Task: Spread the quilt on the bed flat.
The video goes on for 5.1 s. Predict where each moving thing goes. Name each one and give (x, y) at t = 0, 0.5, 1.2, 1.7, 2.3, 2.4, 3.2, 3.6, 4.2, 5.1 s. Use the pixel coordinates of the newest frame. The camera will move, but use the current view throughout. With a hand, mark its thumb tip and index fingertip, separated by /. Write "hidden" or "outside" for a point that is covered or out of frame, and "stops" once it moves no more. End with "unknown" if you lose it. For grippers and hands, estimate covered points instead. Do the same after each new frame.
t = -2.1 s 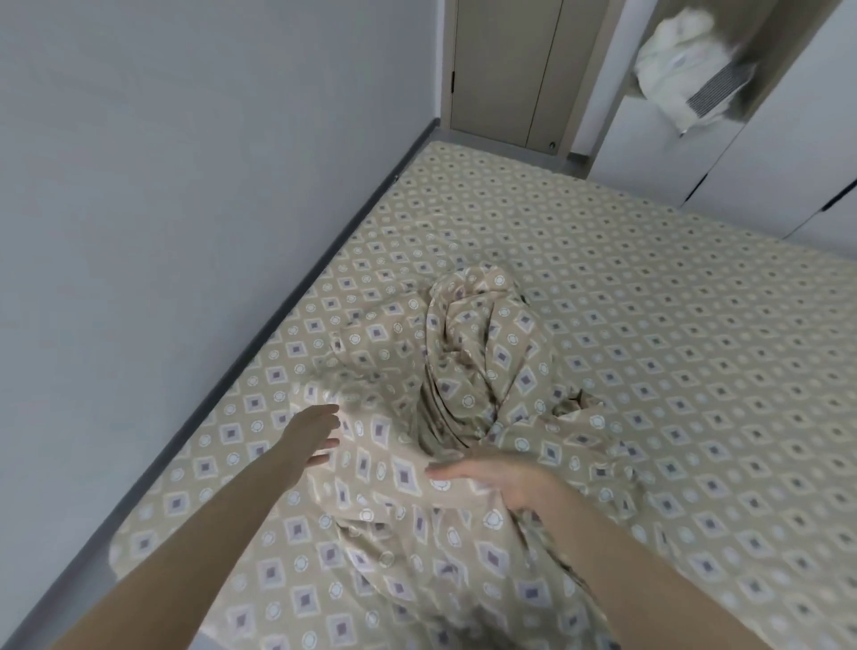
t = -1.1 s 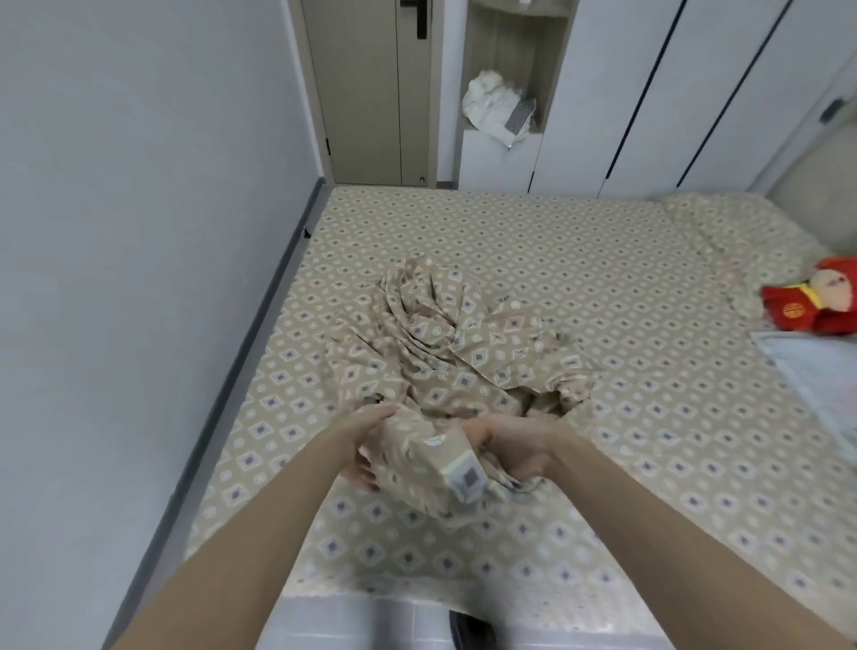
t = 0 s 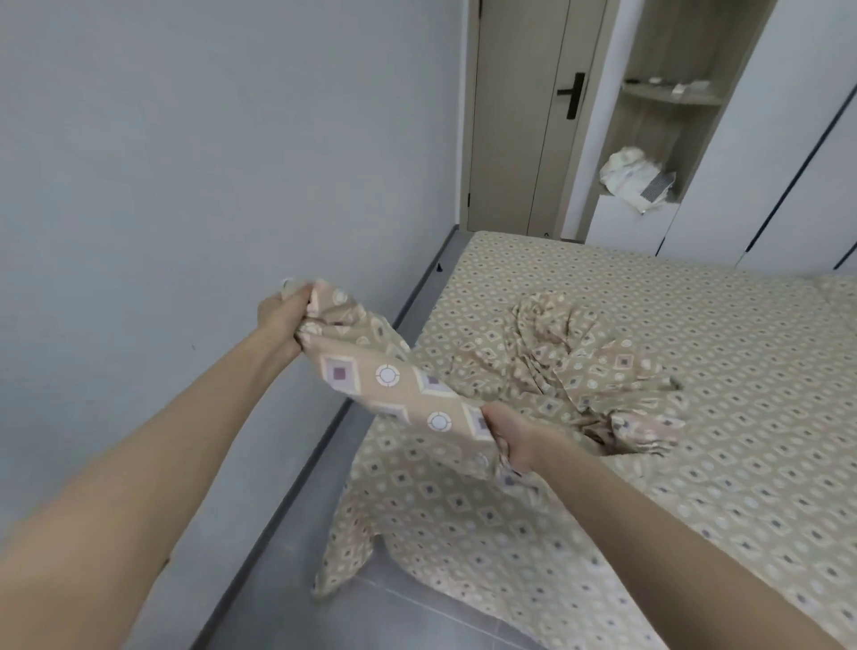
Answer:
beige diamond-patterned quilt: (542, 389) (500, 404) (514, 433) (509, 432) (508, 401) (503, 393) (494, 428) (493, 428) (493, 428) (522, 417)
left hand: (322, 292)/(318, 294) (162, 375)/(167, 379) (287, 505)/(319, 472) (288, 508)/(300, 495) (135, 391)/(154, 391) (111, 389)/(136, 388) (213, 548)/(231, 536) (361, 515)/(377, 501) (566, 529)/(565, 510) (597, 449)/(588, 455)
right hand: (472, 423)/(456, 437) (324, 464)/(325, 461) (387, 569)/(359, 560) (397, 535)/(386, 524) (351, 393)/(357, 390) (327, 393)/(332, 392) (355, 554)/(349, 552) (489, 558)/(482, 548) (723, 613)/(708, 598) (683, 450)/(672, 448)

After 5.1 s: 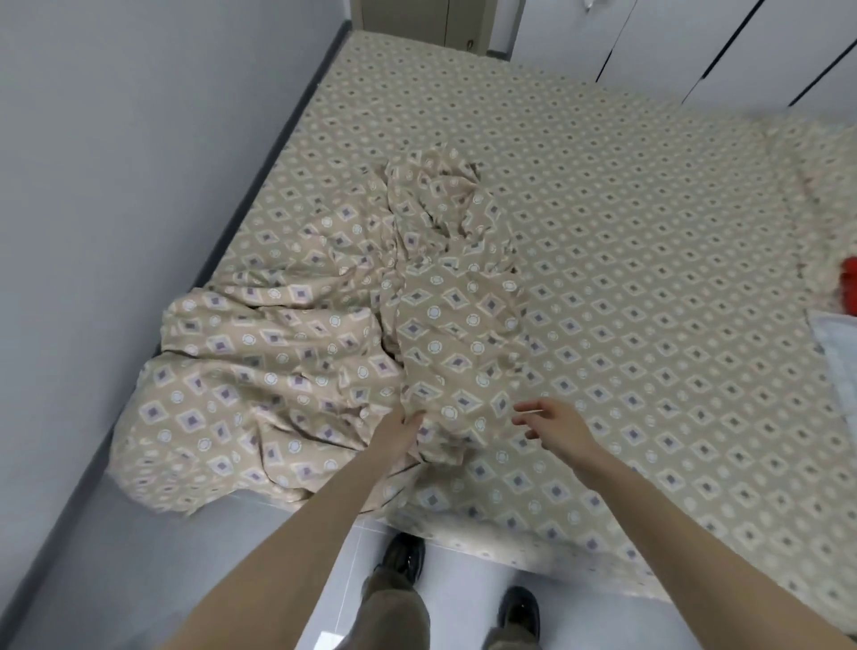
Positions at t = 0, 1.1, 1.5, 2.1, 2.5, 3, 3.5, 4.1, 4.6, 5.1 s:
beige diamond-patterned quilt: (368, 335) (525, 452) (459, 455) (581, 433) (590, 468) (658, 421) outside (480, 327) stops
left hand: (422, 410)/(418, 408) outside outside unknown
right hand: (526, 416)/(515, 410) (829, 502)/(783, 448) (695, 553)/(659, 473) outside outside outside outside outside (773, 437)/(760, 438) (615, 492)/(612, 499)

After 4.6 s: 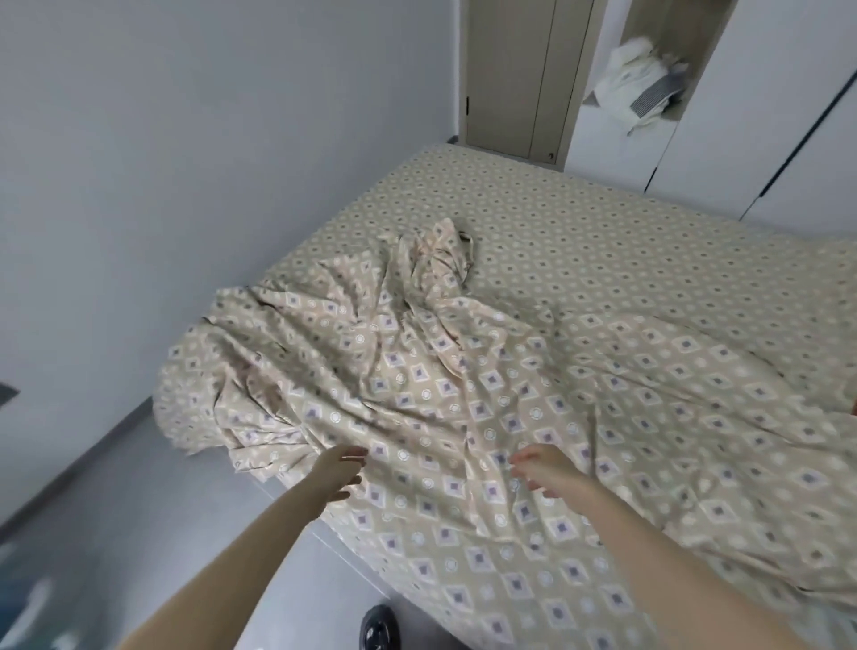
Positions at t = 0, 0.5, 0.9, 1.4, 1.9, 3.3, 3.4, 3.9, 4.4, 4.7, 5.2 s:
beige diamond-patterned quilt: (469, 389) (469, 389) (446, 390) (439, 369) (422, 324) (409, 335) (400, 341) (343, 397) (336, 450) (341, 527) outside
left hand: (357, 470)/(370, 457) (337, 477)/(341, 478) (359, 457)/(360, 464) (330, 336)/(330, 337) (361, 355)/(370, 346) (347, 409)/(360, 406) (337, 418)/(343, 420) (226, 559)/(233, 569) (182, 572)/(212, 569) (218, 646)/(244, 614) outside
right hand: (515, 461)/(509, 462) (437, 513)/(433, 520) (458, 484)/(455, 492) (482, 349)/(505, 358) (454, 359)/(455, 359) (439, 419)/(442, 423) (428, 420)/(424, 425) (345, 457)/(349, 471) (374, 503)/(386, 517) (419, 636)/(438, 648) outside

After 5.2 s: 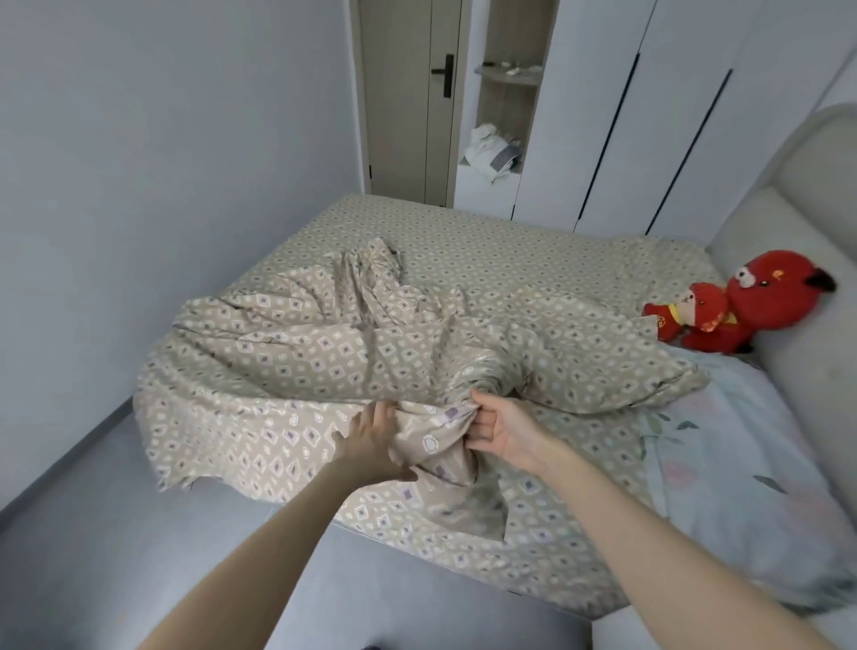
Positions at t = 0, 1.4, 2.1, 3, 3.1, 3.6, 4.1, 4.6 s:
beige diamond-patterned quilt: (402, 362) (355, 356) (430, 410) (483, 427) (499, 426) (503, 412) (458, 393) (424, 350)
left hand: (415, 474)/(391, 409) (279, 421)/(285, 427) (515, 487)/(520, 497) (566, 482)/(562, 491) (584, 482)/(577, 488) (642, 557)/(617, 559) (538, 420)/(543, 444) (471, 397)/(474, 424)
right hand: (466, 397)/(453, 406) (474, 432)/(470, 429) (725, 638)/(703, 628) (790, 573)/(753, 566) (773, 594)/(761, 597) outside (600, 610)/(584, 621) (485, 479)/(479, 501)

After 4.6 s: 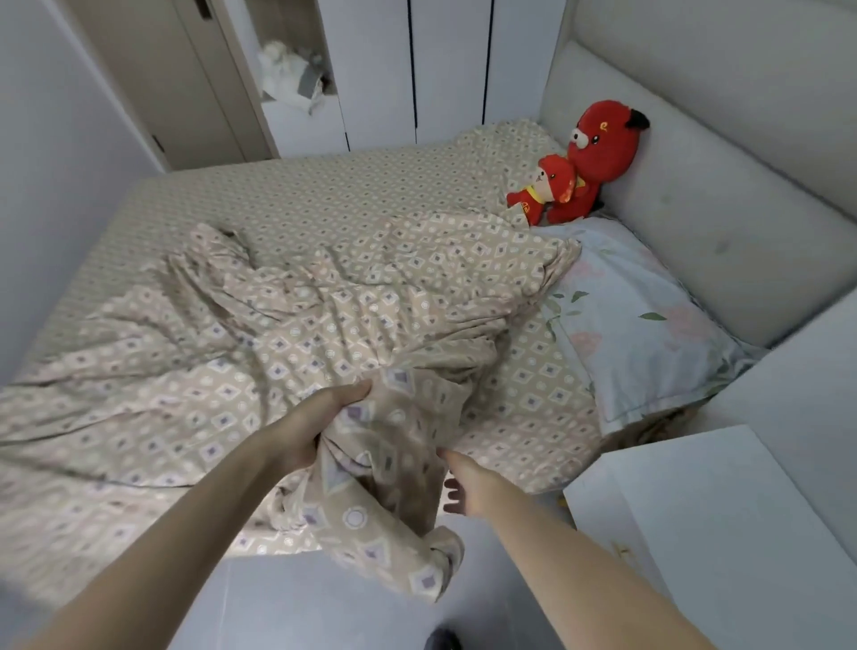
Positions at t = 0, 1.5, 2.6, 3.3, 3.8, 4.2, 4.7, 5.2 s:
beige diamond-patterned quilt: (295, 355) (481, 352) (375, 315) (397, 291) (404, 310) (404, 311) (424, 260) (442, 267)
left hand: (373, 386)/(390, 412) (685, 369)/(668, 372) (459, 314)/(468, 314) (481, 332)/(464, 334) (476, 336)/(460, 362) (466, 344)/(467, 347) (470, 243)/(472, 248) (502, 284)/(500, 282)
right hand: (427, 452)/(430, 474) (838, 499)/(834, 509) (613, 322)/(616, 334) (577, 313)/(583, 329) (523, 335)/(536, 351) (549, 333)/(552, 337) (560, 220)/(566, 228) (596, 325)/(625, 327)

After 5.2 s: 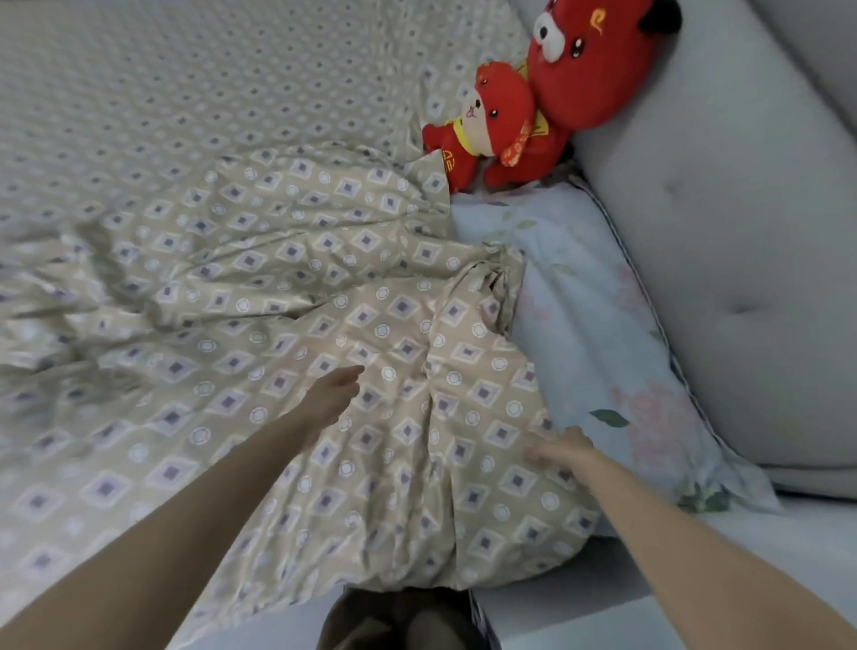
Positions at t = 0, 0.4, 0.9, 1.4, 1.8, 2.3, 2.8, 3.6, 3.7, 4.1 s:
beige diamond-patterned quilt: (234, 355) (271, 362) (313, 389) (193, 362) stops
left hand: (358, 384)/(363, 364) (419, 418)/(425, 396) (474, 461)/(483, 437) (478, 481)/(488, 448) outside/(321, 592) unknown
right hand: (521, 446)/(567, 433) (558, 480)/(561, 467) (659, 549)/(691, 526) (635, 536)/(635, 511) outside/(574, 619) unknown

